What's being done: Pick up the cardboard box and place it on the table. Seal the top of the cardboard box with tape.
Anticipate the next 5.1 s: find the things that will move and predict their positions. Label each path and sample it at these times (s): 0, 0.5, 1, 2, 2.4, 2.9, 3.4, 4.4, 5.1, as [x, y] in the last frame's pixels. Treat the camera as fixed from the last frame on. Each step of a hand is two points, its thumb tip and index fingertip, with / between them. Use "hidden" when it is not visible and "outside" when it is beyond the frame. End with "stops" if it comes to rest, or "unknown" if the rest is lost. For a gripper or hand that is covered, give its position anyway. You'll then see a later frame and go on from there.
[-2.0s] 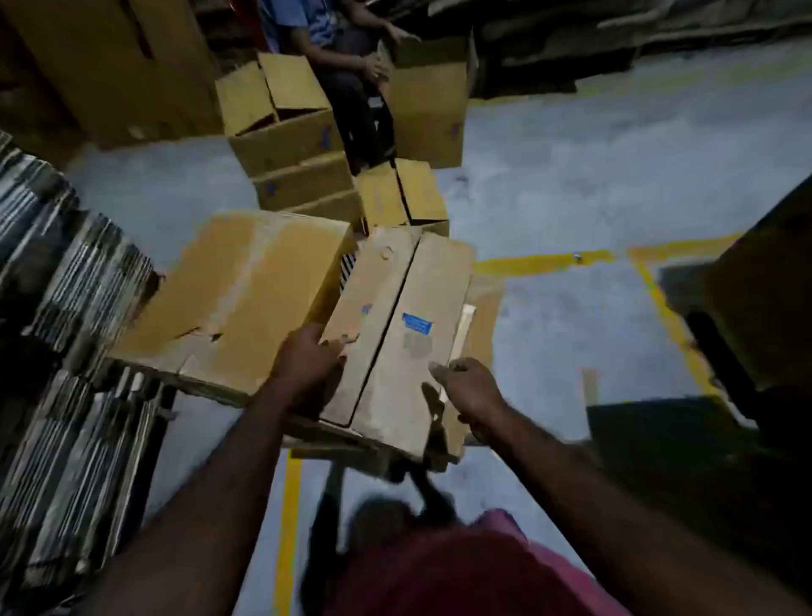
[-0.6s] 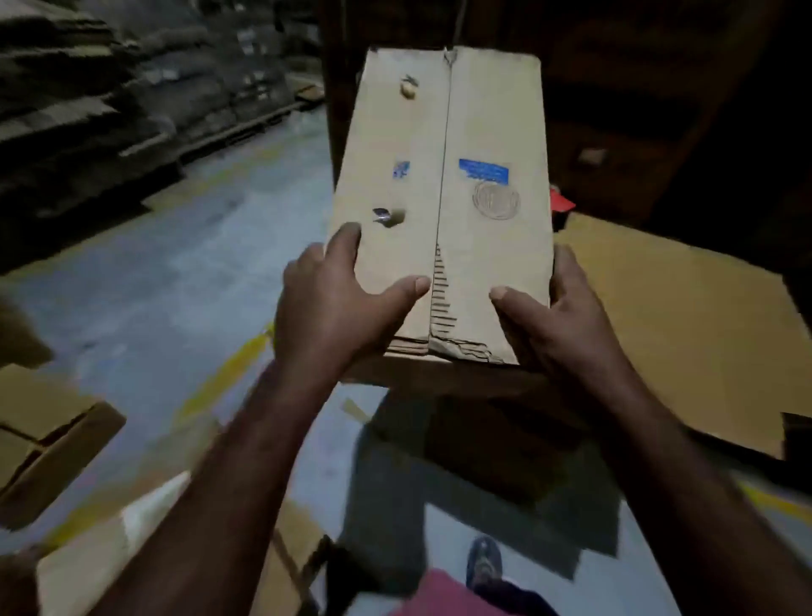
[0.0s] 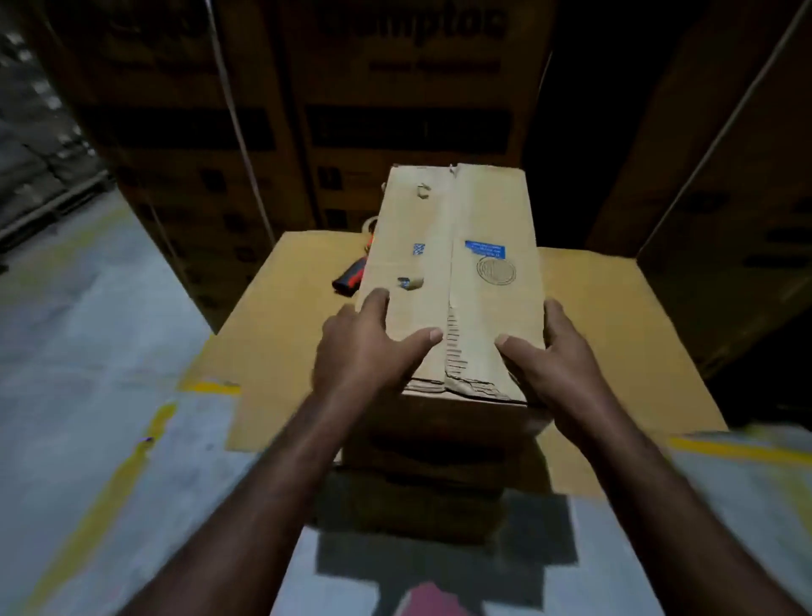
cardboard box with blue sticker: [453, 286] [465, 294] [480, 315] [483, 333] [476, 340] [492, 355] [503, 349] stops
red tape dispenser with tape roll: [360, 259] [360, 259] [360, 259] [360, 259] [360, 259] [384, 243] [356, 193] [524, 125] [527, 84]
left hand: [440, 326]/[388, 299] [455, 311]/[422, 263] [467, 315]/[439, 273] [470, 315]/[449, 280] [385, 249]/[374, 248] [366, 280]/[351, 275] [353, 238]/[337, 233] [499, 169]/[503, 192] [443, 86]/[513, 135]
right hand: [501, 340]/[517, 311] [500, 318]/[533, 281] [509, 338]/[556, 294] [495, 317]/[540, 293] [489, 296]/[522, 268] [449, 293]/[455, 290] [413, 232]/[416, 227] [499, 156]/[489, 181] [513, 175]/[520, 146]

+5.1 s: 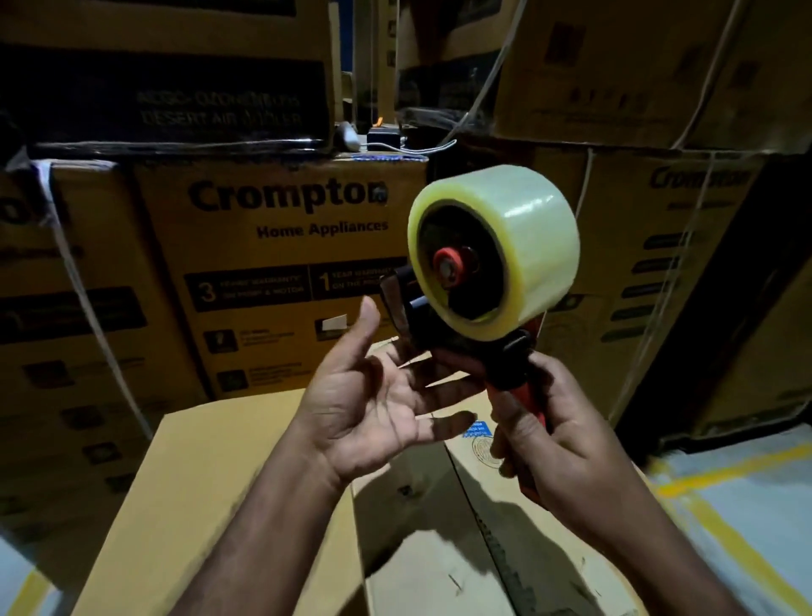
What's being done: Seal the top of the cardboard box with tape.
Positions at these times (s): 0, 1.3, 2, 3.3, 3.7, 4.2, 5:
cardboard box with blue sticker: [463, 502] [463, 502] [463, 502] [463, 502] [463, 502] [463, 502] [444, 481]
red tape dispenser with tape roll: [485, 305] [489, 330] [485, 332] [422, 352] [417, 350] [419, 348] [415, 343]
left hand: [386, 299]/[459, 327] [400, 371]/[401, 359] [433, 380]/[448, 399] [402, 338]/[403, 337] [398, 340]/[401, 340] [398, 341]/[398, 342] [401, 349]/[398, 358]
right hand: [502, 402]/[493, 362] [519, 399]/[506, 406] [513, 383]/[497, 371] [422, 415]/[451, 393] [424, 413]/[453, 387] [424, 410]/[450, 385] [423, 400]/[443, 391]

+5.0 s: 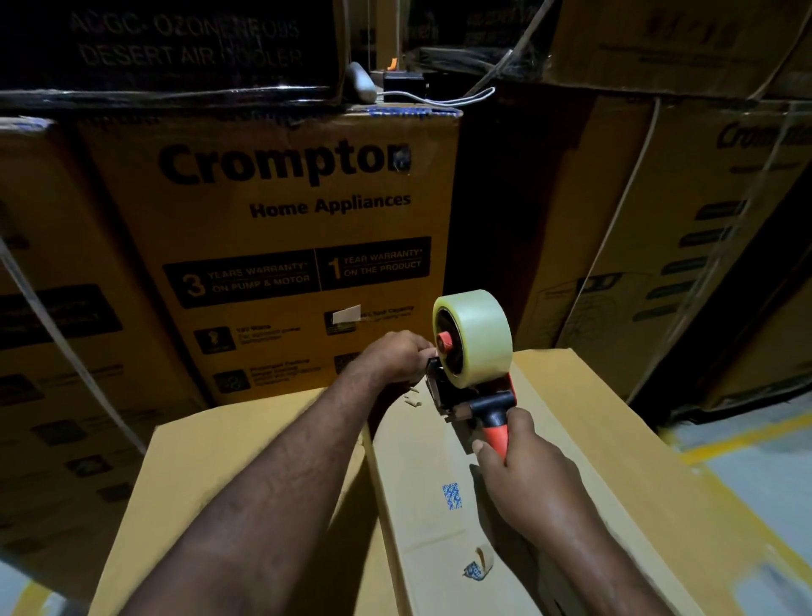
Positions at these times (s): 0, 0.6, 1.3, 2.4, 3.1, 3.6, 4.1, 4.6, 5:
cardboard box with blue sticker: [476, 489] [506, 503] [508, 503] [460, 487] [457, 433] [453, 403] [465, 400] stops
red tape dispenser with tape roll: [473, 368] [505, 417] [532, 473] [580, 511] outside [659, 531] [709, 597] outside outside
left hand: [433, 353]/[431, 366] [444, 355]/[432, 357] [451, 371]/[437, 347] outside/[529, 596] [589, 609]/[527, 500] [546, 561]/[509, 443] [548, 566]/[541, 481] [548, 568]/[560, 488] [542, 563]/[560, 485]
right hand: [478, 434]/[499, 418] [504, 507]/[544, 459] [553, 580]/[563, 491] [606, 610]/[592, 507] outside outside/[676, 530] outside/[744, 613] outside outside

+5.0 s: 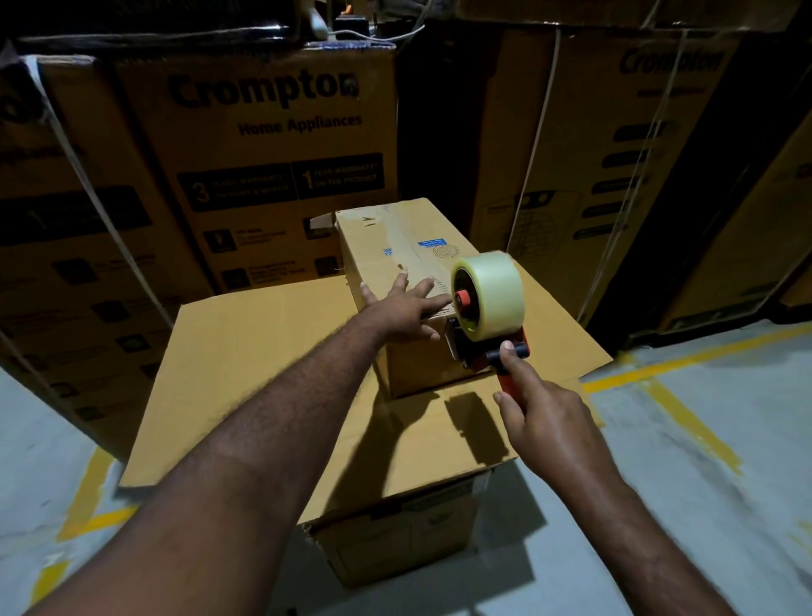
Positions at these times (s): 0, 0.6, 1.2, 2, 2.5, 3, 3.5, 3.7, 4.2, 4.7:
red tape dispenser with tape roll: [487, 319] [486, 334] [484, 342] [498, 365] [486, 358] [485, 344] [484, 369] [490, 367] [564, 370] [572, 354]
left hand: [433, 336]/[449, 295] [451, 325]/[449, 295] [453, 332]/[450, 296] [459, 349]/[451, 298] [456, 345]/[453, 297] [453, 342]/[450, 298] [455, 363]/[452, 298] [449, 356]/[446, 296] [468, 325]/[444, 310] [475, 337]/[443, 300]
right hand: [498, 387]/[511, 331] [494, 398]/[509, 344] [481, 407]/[499, 359] [497, 445]/[509, 396] [487, 424]/[501, 375] [484, 404]/[495, 360] [471, 426]/[486, 388] [483, 426]/[498, 389] [546, 427]/[569, 389] [549, 412]/[582, 370]

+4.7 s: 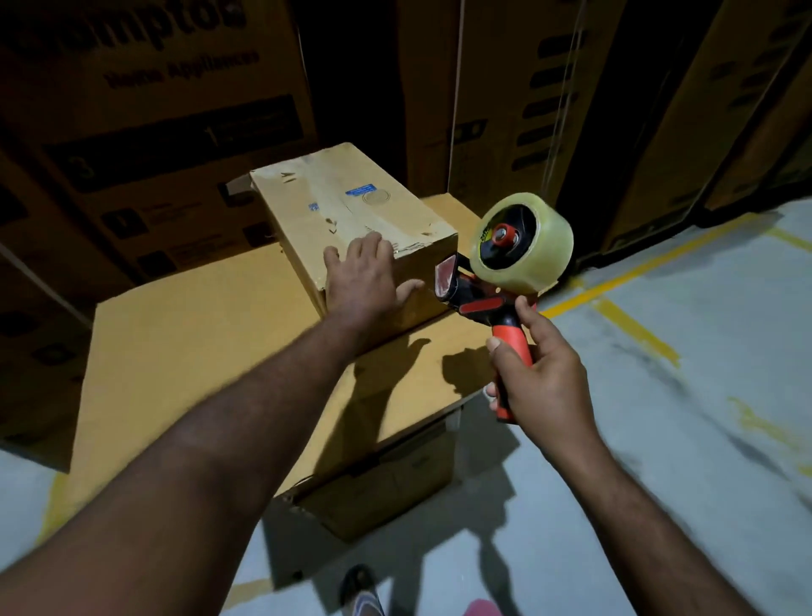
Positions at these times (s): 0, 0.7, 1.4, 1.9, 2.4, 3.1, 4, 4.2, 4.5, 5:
cardboard box with blue sticker: [355, 239] [367, 256] [388, 253] stops
red tape dispenser with tape roll: [509, 277] [490, 236] [280, 175] [249, 151] [248, 123] [292, 200] [297, 212] [293, 217] [295, 224] [297, 231]
left hand: [418, 280]/[380, 248] [295, 292]/[321, 258] [220, 178]/[287, 223] [262, 219]/[273, 223] [263, 226]/[265, 219] [229, 221]/[238, 216] [249, 230]/[251, 233] [249, 234]/[253, 235] [252, 237]/[255, 241] [279, 234]/[278, 241]
right hand: [493, 338]/[521, 292] [479, 304]/[505, 250] [305, 262]/[309, 196] [283, 237]/[282, 174] [308, 217]/[298, 146] [339, 278]/[326, 195] [327, 295]/[319, 229] [329, 309]/[315, 236] [333, 306]/[321, 237] [340, 305]/[317, 232]

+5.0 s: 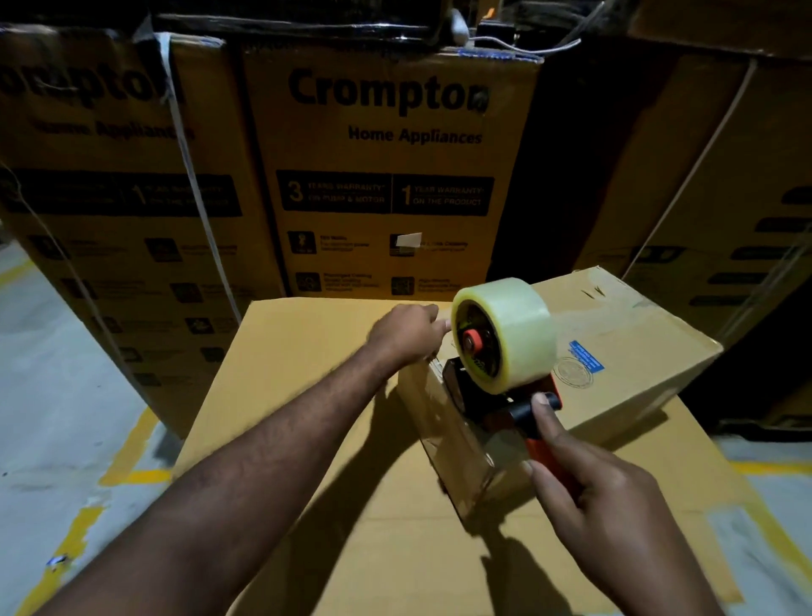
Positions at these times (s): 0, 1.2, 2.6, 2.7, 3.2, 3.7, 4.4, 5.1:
cardboard box with blue sticker: [546, 378] [538, 373] [553, 383] [550, 382] [561, 385] [548, 376] [551, 384] [532, 381]
red tape dispenser with tape roll: [501, 365] [538, 420] [594, 565] [596, 560] [561, 536] [544, 518] [620, 531] [767, 507]
left hand: [444, 319]/[436, 320] [472, 384]/[497, 351] [510, 447]/[492, 352] [511, 445]/[492, 350] [495, 502]/[507, 408] [494, 490]/[488, 390] [508, 464]/[497, 397] [515, 475]/[489, 401]
right hand: [518, 471]/[531, 382] [574, 529]/[578, 436] outside outside outside/[596, 579] outside/[562, 559] outside/[637, 572] outside/[770, 575]

